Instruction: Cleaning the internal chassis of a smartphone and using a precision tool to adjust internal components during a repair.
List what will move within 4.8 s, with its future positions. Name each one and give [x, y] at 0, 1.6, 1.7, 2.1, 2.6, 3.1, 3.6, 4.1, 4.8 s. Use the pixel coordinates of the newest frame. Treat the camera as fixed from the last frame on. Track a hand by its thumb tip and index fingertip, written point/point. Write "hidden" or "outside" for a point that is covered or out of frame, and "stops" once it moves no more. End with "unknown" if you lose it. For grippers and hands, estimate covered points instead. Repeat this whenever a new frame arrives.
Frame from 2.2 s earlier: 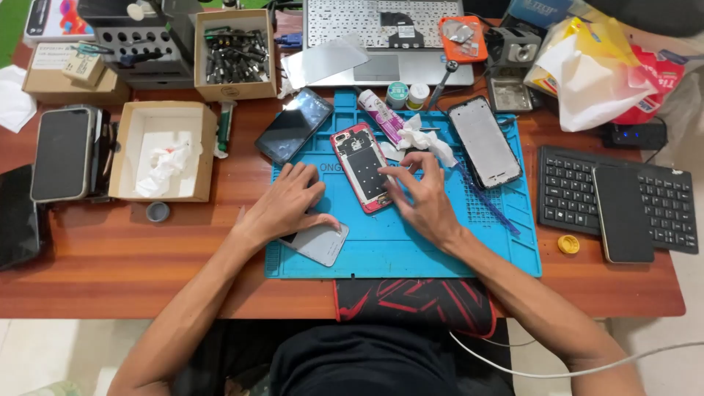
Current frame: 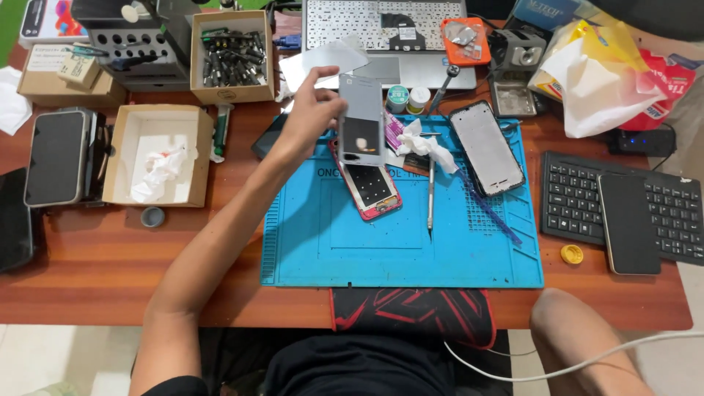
red phone chassis: [368, 181] [368, 181] [368, 181] [368, 181] [368, 181] [368, 181] [364, 172] [363, 175] [352, 172]
grey phone back cover: [361, 121] [302, 132] stops
black smartphone: [271, 137] [271, 137] [270, 140] [250, 139] [264, 132] [250, 156] stops
pink and white glue tube: [394, 132] [394, 132] [394, 132] [394, 132] [365, 112] [361, 109] [370, 111] stops
left hand: [340, 104]/[338, 69] [285, 108]/[290, 122] [274, 109]/[280, 119] [235, 136]/[233, 127] [269, 125]/[254, 118] [358, 166]/[336, 125] [371, 178]/[350, 124] [360, 195]/[349, 135] [364, 170]/[339, 130]

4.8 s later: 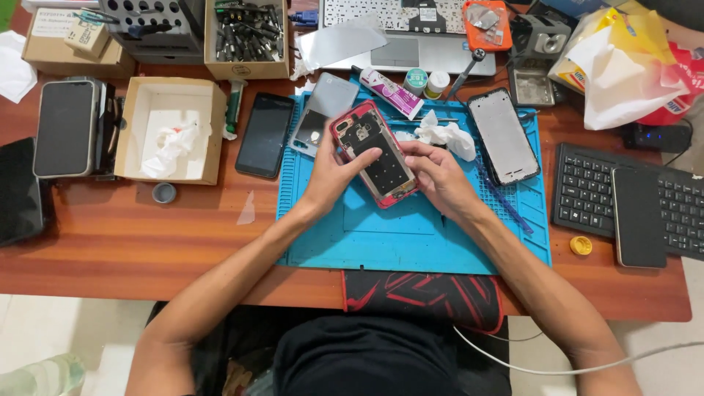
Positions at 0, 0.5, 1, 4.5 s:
left hand: [382, 154]/[356, 111] [384, 157]/[386, 139] [387, 160]/[389, 150] [376, 151]/[377, 136]
right hand: [398, 161]/[388, 148] [401, 158]/[394, 154] [400, 165]/[398, 159] [510, 106]/[511, 99]

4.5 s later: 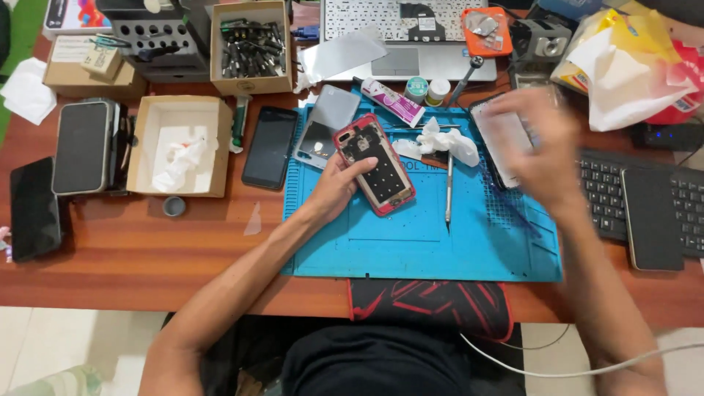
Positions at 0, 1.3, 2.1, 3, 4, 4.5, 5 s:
crumpled white tissue: [447, 143] [409, 174] [405, 151] [407, 153] [404, 152] [406, 151] [423, 173]
left hand: [376, 158]/[378, 143] [376, 127]/[371, 114] [375, 126]/[368, 104] [377, 128]/[371, 106] stops
right hand: [511, 110]/[511, 102] [401, 175]/[396, 171] [398, 166]/[393, 164] [401, 170]/[396, 167] [398, 167]/[392, 164] [400, 167]/[394, 166] [413, 173]/[411, 169]

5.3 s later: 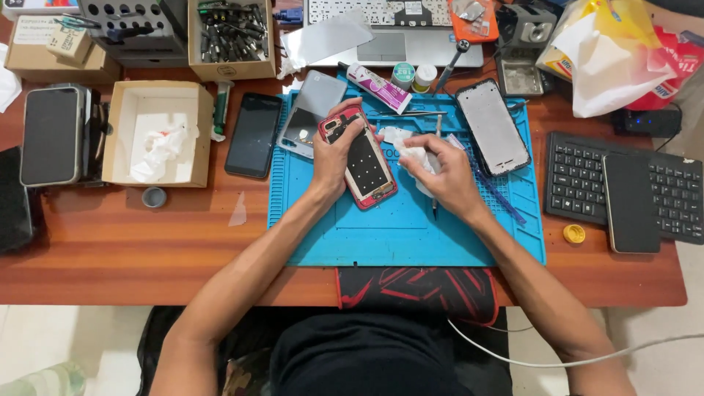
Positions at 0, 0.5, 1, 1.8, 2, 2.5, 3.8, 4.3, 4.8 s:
crumpled white tissue: [417, 162] [402, 175] [400, 174] [382, 148] [387, 148] stops
right hand: [401, 160]/[401, 144] [390, 169]/[383, 163] [390, 169]/[385, 164] [375, 149]/[371, 146] [377, 152]/[373, 150] [377, 146]/[371, 142] [380, 154]/[374, 153] stops

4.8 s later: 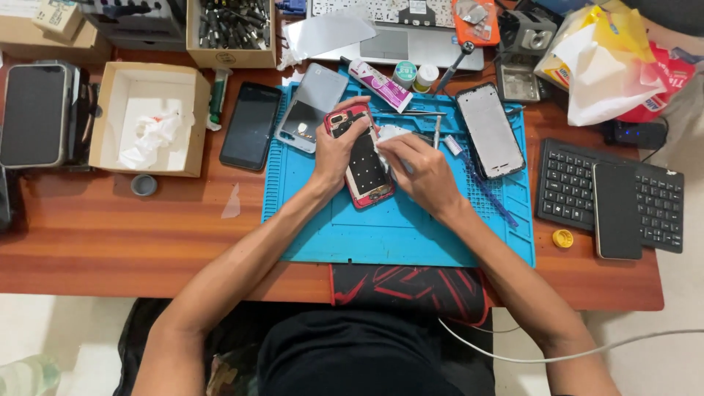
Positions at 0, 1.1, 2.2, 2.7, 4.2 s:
crumpled white tissue: [389, 141] [391, 143] [418, 161] [403, 174] [411, 164]
left hand: [371, 120]/[367, 94] [370, 120]/[366, 94] [372, 122]/[368, 94] [367, 122]/[364, 112] [395, 129]/[396, 141]
right hand: [381, 151]/[377, 151] [382, 151]/[376, 151] [405, 149]/[402, 146] [387, 161]/[383, 154] [392, 152]/[400, 152]

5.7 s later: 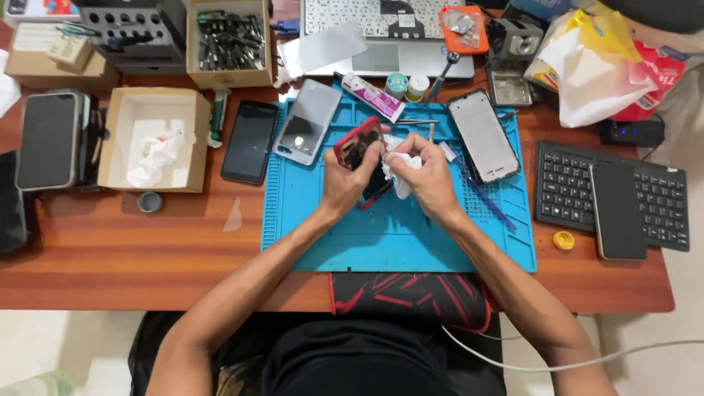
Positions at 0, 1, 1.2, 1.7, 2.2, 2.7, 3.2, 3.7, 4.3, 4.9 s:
red phone chassis: [364, 161] [362, 157] [361, 158] [359, 156] [362, 161] [359, 158] [356, 159] [374, 173] [371, 178] [376, 174]
crumpled white tissue: [401, 169] [401, 172] [401, 170] [399, 166] [398, 170] [398, 168] [427, 154] [440, 160] [424, 153] [415, 155]
left hand: [382, 142]/[388, 138] [380, 136]/[388, 134] [382, 141]/[388, 136] [381, 138]/[387, 136] [382, 140]/[389, 140] [381, 139]/[387, 138] [366, 135]/[357, 124] [380, 158]/[356, 142] [361, 157]/[344, 150] [380, 161]/[365, 137]
right hand: [385, 158]/[393, 158] [384, 161]/[391, 161] [385, 158]/[392, 159] [383, 157]/[391, 156] [384, 158]/[391, 158] [385, 161]/[392, 161] [406, 147]/[411, 139] [427, 149]/[429, 133] [424, 152]/[418, 142] [421, 143]/[420, 130]

